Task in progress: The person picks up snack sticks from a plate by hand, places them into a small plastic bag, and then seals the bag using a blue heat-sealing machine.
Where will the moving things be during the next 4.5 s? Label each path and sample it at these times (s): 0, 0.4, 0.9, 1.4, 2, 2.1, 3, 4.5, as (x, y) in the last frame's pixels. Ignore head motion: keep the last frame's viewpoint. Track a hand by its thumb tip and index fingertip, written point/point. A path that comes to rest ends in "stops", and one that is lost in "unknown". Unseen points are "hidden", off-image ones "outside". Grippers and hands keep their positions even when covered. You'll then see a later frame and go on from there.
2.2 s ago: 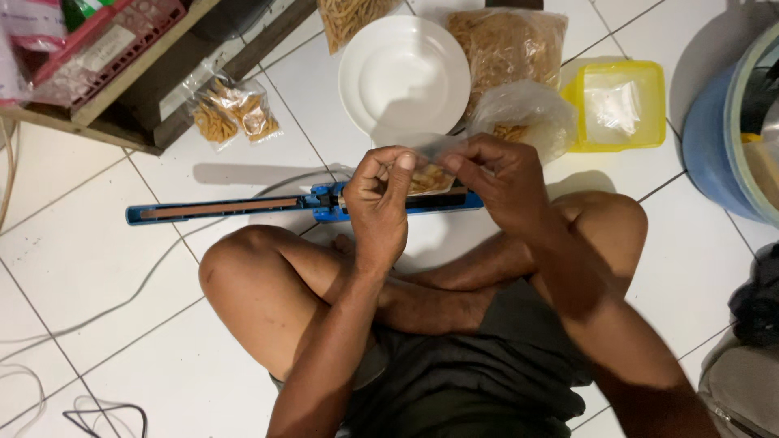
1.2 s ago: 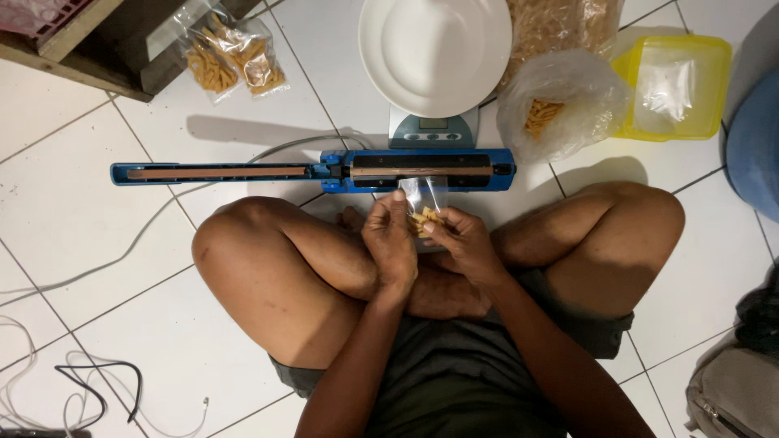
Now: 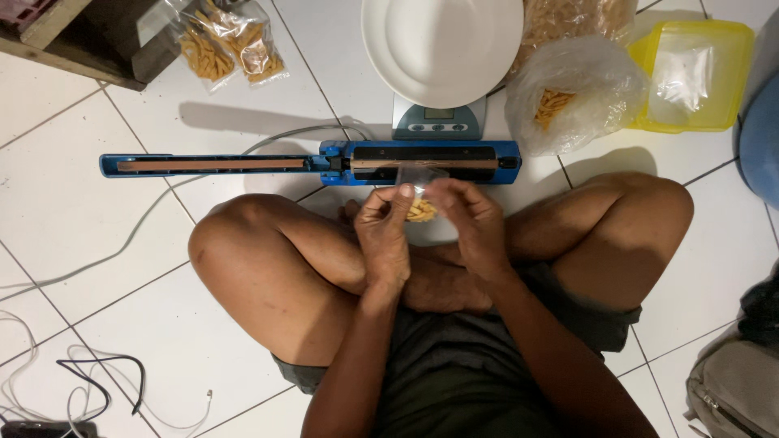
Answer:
blue heat sealer: (385, 163) (385, 163) (385, 163) (385, 163) (376, 160) (402, 160) (427, 165) (431, 163)
left hand: (409, 186)/(407, 188) (400, 180)/(403, 179) (397, 182)/(402, 184) (242, 149)/(205, 185) (234, 186)/(240, 144) (327, 181)/(336, 137) (403, 178)/(381, 180) (412, 177)/(412, 180)
right hand: (440, 190)/(434, 183) (441, 188)/(434, 189) (431, 192)/(427, 191) (428, 178)/(429, 179) (427, 177)/(426, 182) (428, 178)/(426, 183) (429, 177)/(426, 182) (476, 183)/(480, 132)

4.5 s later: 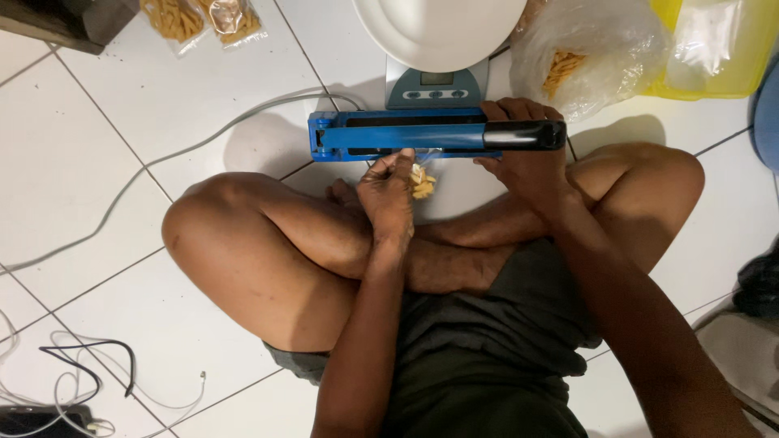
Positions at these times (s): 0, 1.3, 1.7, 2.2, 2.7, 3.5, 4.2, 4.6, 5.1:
small clear plastic snack bag: (422, 176) (448, 174) (448, 174) (453, 168) (454, 167) (455, 168) (453, 169) (452, 171) (450, 161)
blue heat sealer: (428, 135) (470, 129) (470, 129) (475, 129) (455, 129) (449, 131) (448, 132) (464, 127) (432, 127)
left hand: (407, 150)/(407, 153) (444, 160)/(443, 158) (438, 163)/(442, 165) (437, 150)/(443, 160) (438, 149)/(443, 157) (437, 149)/(443, 160) (436, 149)/(442, 161) (435, 155)/(442, 163) (437, 148)/(442, 162)
right hand: (476, 156)/(482, 99) (468, 162)/(466, 159) (465, 146)/(460, 153) (587, 112)/(586, 88) (508, 79)/(511, 79) (508, 84)/(502, 89) (506, 83)/(501, 88) (563, 88)/(592, 123) (533, 96)/(471, 89)

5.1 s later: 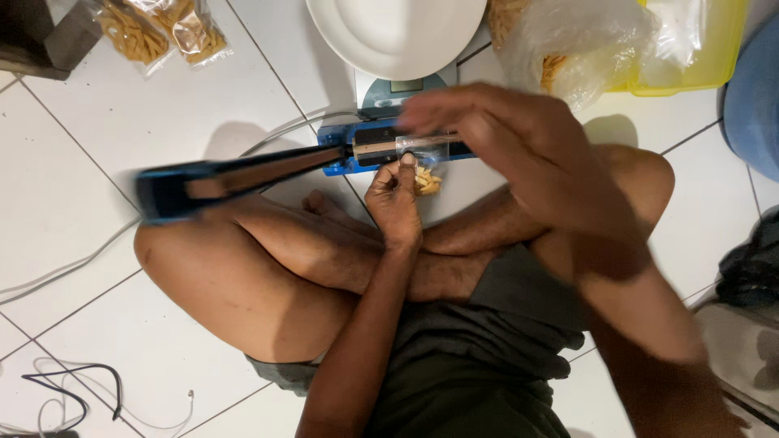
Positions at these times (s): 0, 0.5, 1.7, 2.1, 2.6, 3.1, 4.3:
small clear plastic snack bag: (424, 169) (424, 169) (139, 23) (150, 11) stops
translucent white plastic bag of snack sticks: (575, 51) (575, 51) (575, 51) (575, 51) (578, 36) (582, 34) (583, 32)
left hand: (407, 158)/(414, 171) (416, 157)/(411, 151) (99, 43)/(122, 56) (278, 47)/outside (552, 68)/outside (523, 50)/outside (523, 58)/outside
right hand: (463, 117)/(410, 109) (413, 162)/(412, 143) (466, 153)/(458, 145) (538, 148)/(533, 144) (536, 75)/(536, 81) (536, 48)/(535, 82) (601, 93)/(618, 97)

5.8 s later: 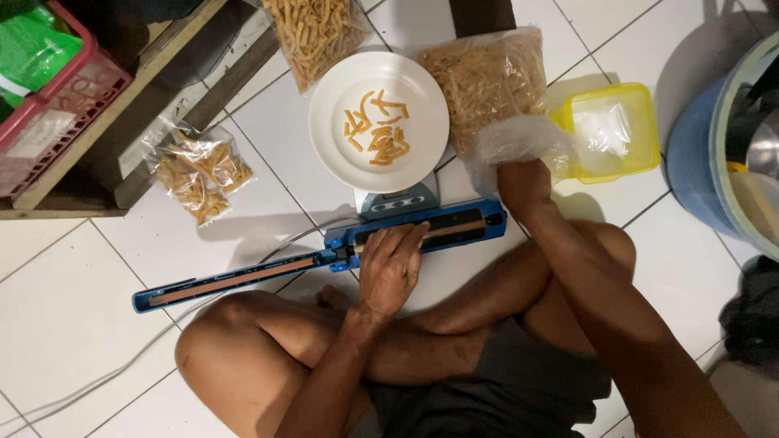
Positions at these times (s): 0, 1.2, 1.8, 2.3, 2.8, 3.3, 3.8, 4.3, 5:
small clear plastic snack bag: hidden hidden hidden hidden (627, 122) (522, 242) (397, 223) (422, 246) (423, 251)
left hand: (419, 240)/(429, 225) (417, 241)/(429, 227) (456, 221)/(431, 156) (355, 185)/(350, 157) (407, 227)/(406, 206) (527, 247)/(502, 198) (380, 225)/(384, 223) (453, 285)/(428, 275) (408, 263)/(406, 268)
right hand: (507, 169)/(509, 173) (525, 166)/(523, 171) (403, 169)/(397, 144) (626, 138)/(637, 127) (657, 132)/(642, 115) (521, 238)/(528, 225) (433, 237)/(425, 229) (428, 263)/(442, 263) (442, 256)/(441, 258)

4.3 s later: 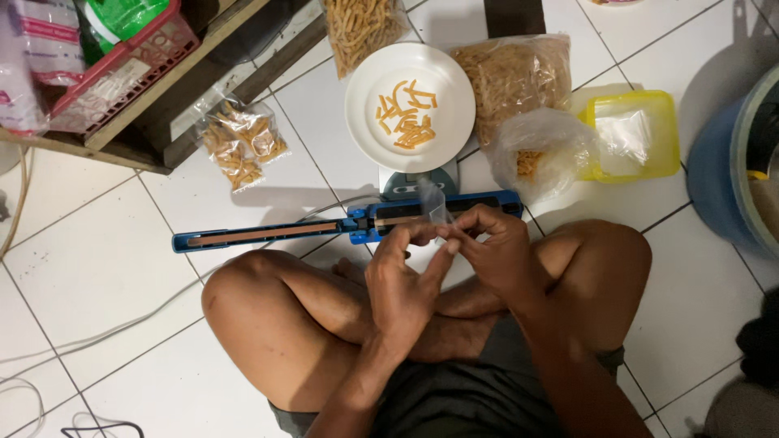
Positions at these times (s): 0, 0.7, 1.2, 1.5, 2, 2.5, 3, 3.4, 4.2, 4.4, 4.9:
handful of orange snack sticks: (408, 116) (408, 116) (408, 116) (408, 116) (408, 116) (408, 116) (408, 116) (403, 116) (423, 94) (419, 83) (404, 99)
small clear plastic snack bag: (436, 209) (436, 218) (433, 222) (435, 234) (432, 233) (433, 214) (404, 195) (379, 178) (385, 139) (399, 121) (408, 121)
left hand: (462, 244)/(439, 231) (421, 226)/(419, 231) (421, 220)/(423, 220) (429, 222)/(432, 224) (433, 237)/(434, 239) (439, 232)/(424, 182) (409, 204)/(401, 174) (394, 178)/(375, 158) (396, 152)/(375, 120) (406, 139)/(385, 102) (416, 134)/(400, 103)
right hand: (440, 229)/(453, 231) (454, 225)/(452, 228) (442, 233)/(430, 223) (430, 273)/(441, 260) (443, 246)/(427, 239) (430, 231)/(421, 225) (406, 209)/(396, 191) (423, 147)/(407, 113) (432, 95)/(433, 83) (427, 93)/(424, 75) (418, 111)/(417, 96)

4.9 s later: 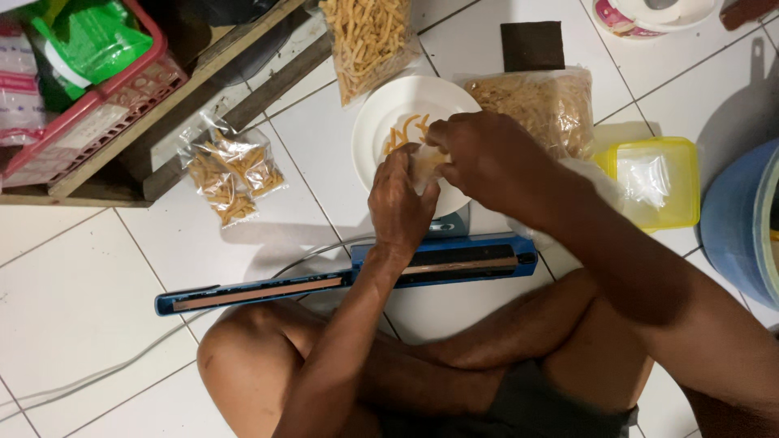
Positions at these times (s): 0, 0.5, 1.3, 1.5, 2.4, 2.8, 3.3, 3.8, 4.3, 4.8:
handful of orange snack sticks: (424, 148) (414, 143) (428, 146) (430, 136) (406, 150) (397, 139) stops
small clear plastic snack bag: (424, 167) (393, 174) (403, 177) (411, 171) (412, 174) (411, 177) (423, 166) (416, 166) (414, 177) (385, 178)
left hand: (431, 179)/(417, 148) (405, 179)/(382, 151) (412, 184)/(394, 150) (416, 182)/(399, 147) (425, 176)/(405, 150) (426, 178)/(410, 146) (424, 175)/(414, 146) (422, 181)/(399, 140) (389, 171)/(417, 164) (352, 171)/(361, 170)
right hand: (442, 167)/(440, 150) (448, 158)/(450, 131) (450, 146)/(449, 134) (452, 136)/(449, 117) (420, 166)/(415, 152) (436, 179)/(412, 167) (444, 156)/(432, 141) (431, 177)/(426, 176) (444, 175)/(439, 179) (412, 170)/(385, 135)

